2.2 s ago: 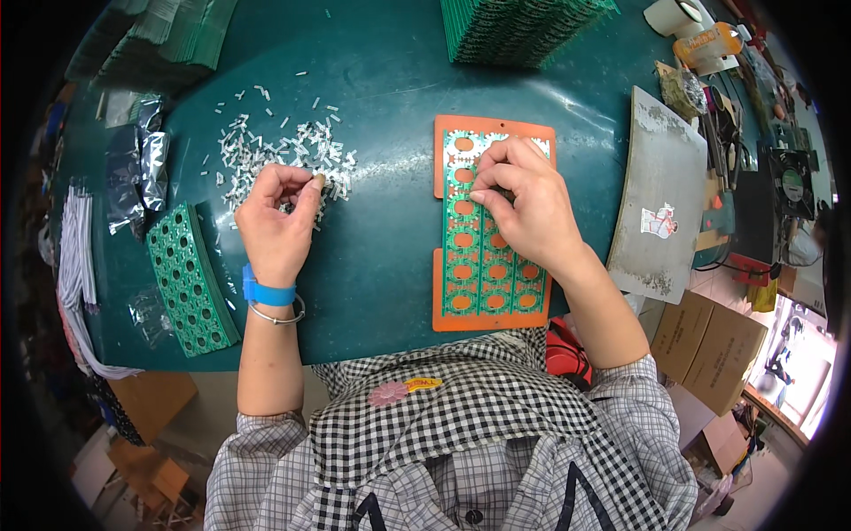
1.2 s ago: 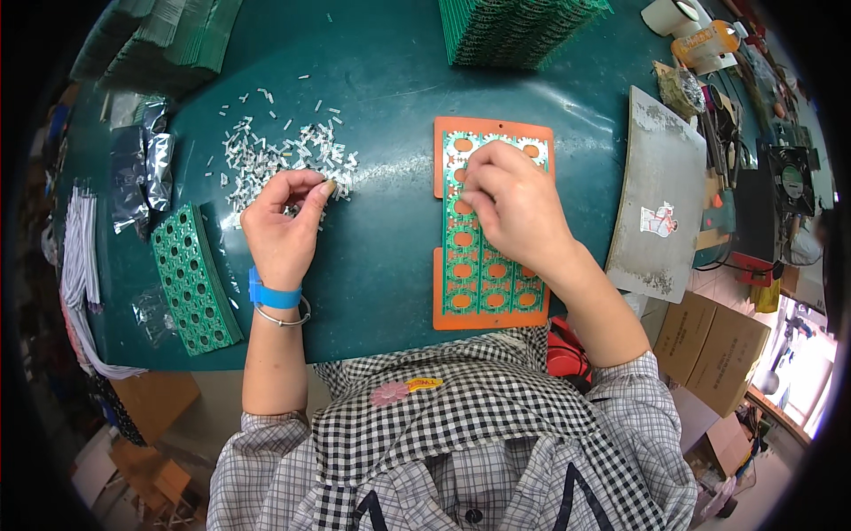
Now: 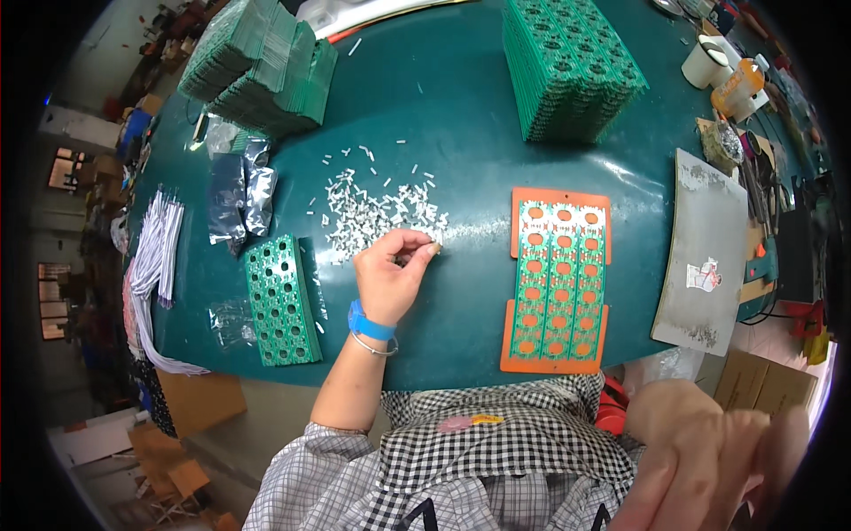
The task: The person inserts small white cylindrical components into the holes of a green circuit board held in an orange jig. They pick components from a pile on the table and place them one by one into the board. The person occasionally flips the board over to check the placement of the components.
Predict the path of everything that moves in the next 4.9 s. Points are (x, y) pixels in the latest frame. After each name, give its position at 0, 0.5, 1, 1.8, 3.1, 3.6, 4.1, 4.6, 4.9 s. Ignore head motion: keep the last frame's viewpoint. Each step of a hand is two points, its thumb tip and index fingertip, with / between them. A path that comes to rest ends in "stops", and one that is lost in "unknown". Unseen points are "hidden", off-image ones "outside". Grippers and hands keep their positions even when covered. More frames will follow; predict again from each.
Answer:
small white cylindrical component: hidden hidden hidden hidden hidden hidden hidden (488, 300) (507, 310)
left hand: (433, 247)/(428, 242) (438, 249)/(434, 244) (451, 258)/(448, 247) (506, 337)/(508, 318) (497, 306)/(500, 267) (396, 252)/(388, 231) (408, 252)/(407, 242) (473, 297)/(483, 282) (493, 305)/(501, 280)

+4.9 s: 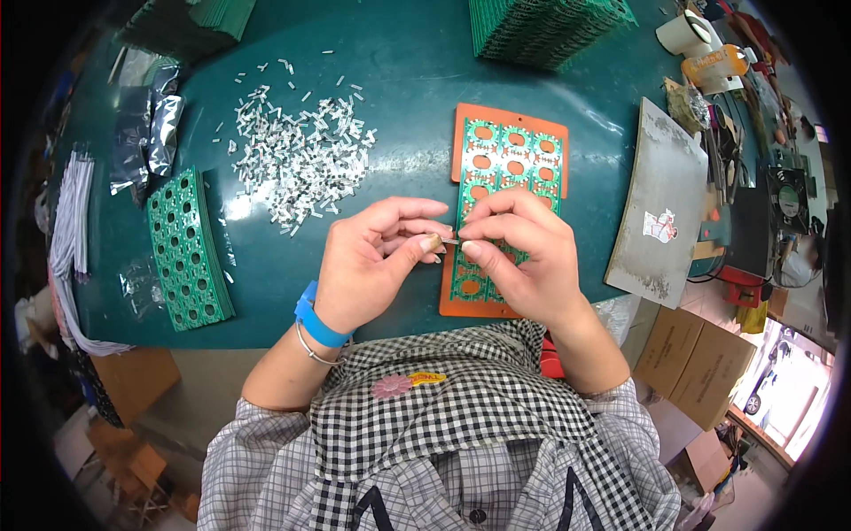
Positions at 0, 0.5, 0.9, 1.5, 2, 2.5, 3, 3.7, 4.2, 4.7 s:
small white cylindrical component: (449, 242) (452, 234) (458, 238) (469, 246) hidden hidden hidden hidden hidden hidden
left hand: (432, 236)/(440, 206) (438, 235)/(446, 226) (443, 241)/(450, 241) (456, 245)/(460, 241) (408, 196)/(420, 192) (399, 196)/(414, 197) (419, 218)/(430, 195) (440, 220)/(448, 176) (412, 191)/(437, 186) (415, 190)/(437, 184)
right hand: (464, 251)/(472, 238) (458, 237)/(465, 232) (461, 249)/(449, 224) (474, 247)/(474, 240) (496, 277)/(502, 274) (491, 278)/(497, 273) (489, 277)/(492, 270) (520, 187)/(529, 186) (534, 130)/(537, 130) (527, 127)/(532, 124)

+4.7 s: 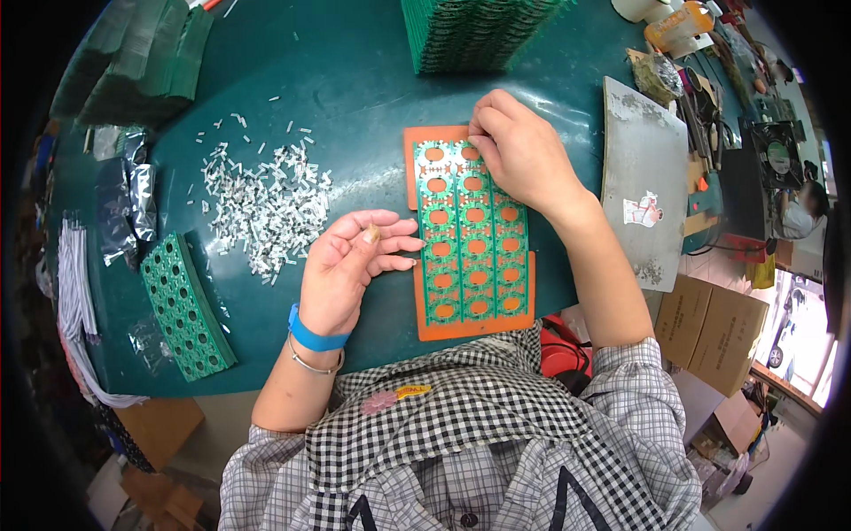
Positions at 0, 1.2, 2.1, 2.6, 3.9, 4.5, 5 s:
handful of small white components: hidden hidden hidden hidden hidden (267, 222) (318, 236)
left hand: (375, 225)/(397, 214) (377, 235)/(408, 211) (371, 226)/(377, 194) (378, 229)/(389, 198) (300, 219)/(290, 209) (254, 211)/(266, 198) (369, 237)/(378, 231)
right hand: (481, 135)/(486, 132) (422, 245)/(429, 232) (496, 166)/(500, 161) (483, 163)/(487, 154) (494, 200)/(502, 198) (492, 199)/(499, 191) (485, 211)/(488, 199)

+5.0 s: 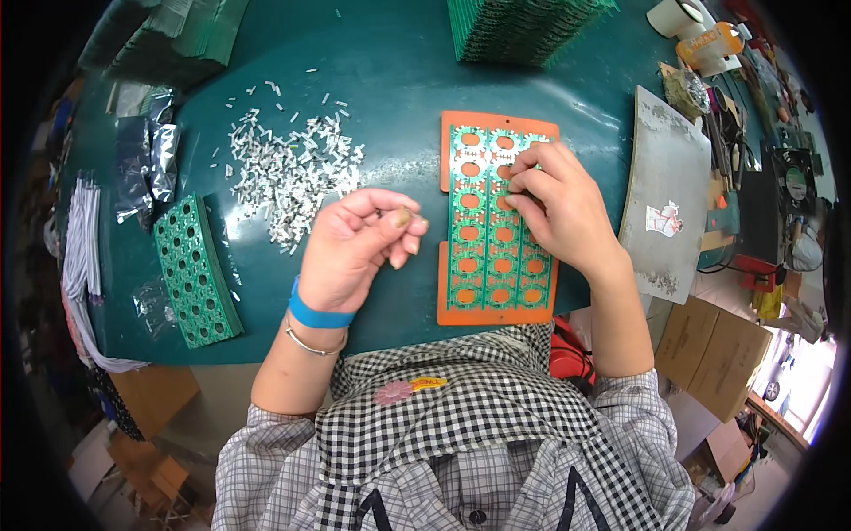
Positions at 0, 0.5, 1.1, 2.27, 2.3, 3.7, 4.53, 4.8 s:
small white cylindrical component: (416, 218) (454, 233) (503, 202) hidden hidden hidden hidden hidden
handful of small white components: (345, 207) (409, 230) (409, 227) hidden hidden hidden (385, 214) (384, 208)
left hand: (398, 212)/(407, 208) (434, 234)/(444, 222) (436, 228)/(446, 206) (414, 219)/(424, 214) (415, 219)/(424, 213) (463, 253)/(470, 247) (380, 195)/(397, 168) (378, 191)/(395, 169)
right hand: (514, 201)/(519, 189) (460, 242)/(457, 216) (507, 215)/(516, 207) (513, 222)/(519, 217) (515, 222)/(520, 217) (484, 256)/(494, 251) (523, 256)/(532, 254) (523, 257)/(532, 255)

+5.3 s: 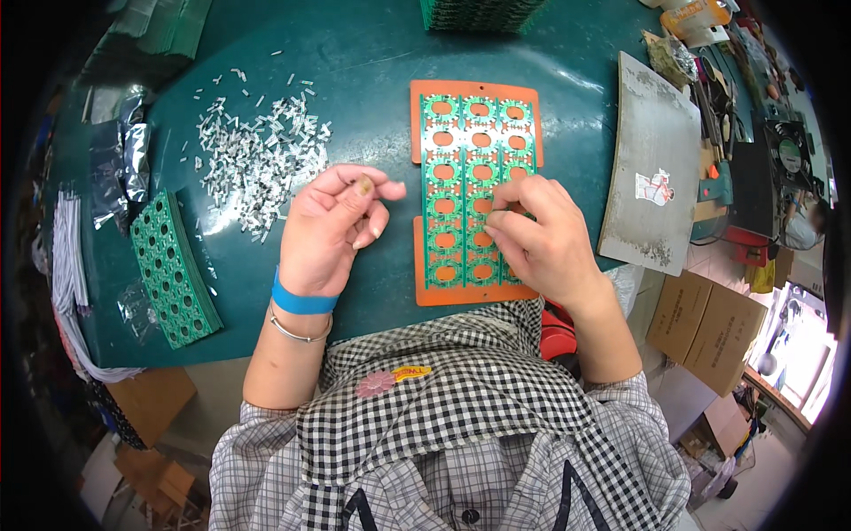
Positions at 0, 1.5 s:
left hand: (362, 182)/(383, 161) (403, 214)/(420, 200)
right hand: (497, 230)/(502, 226) (505, 258)/(511, 252)

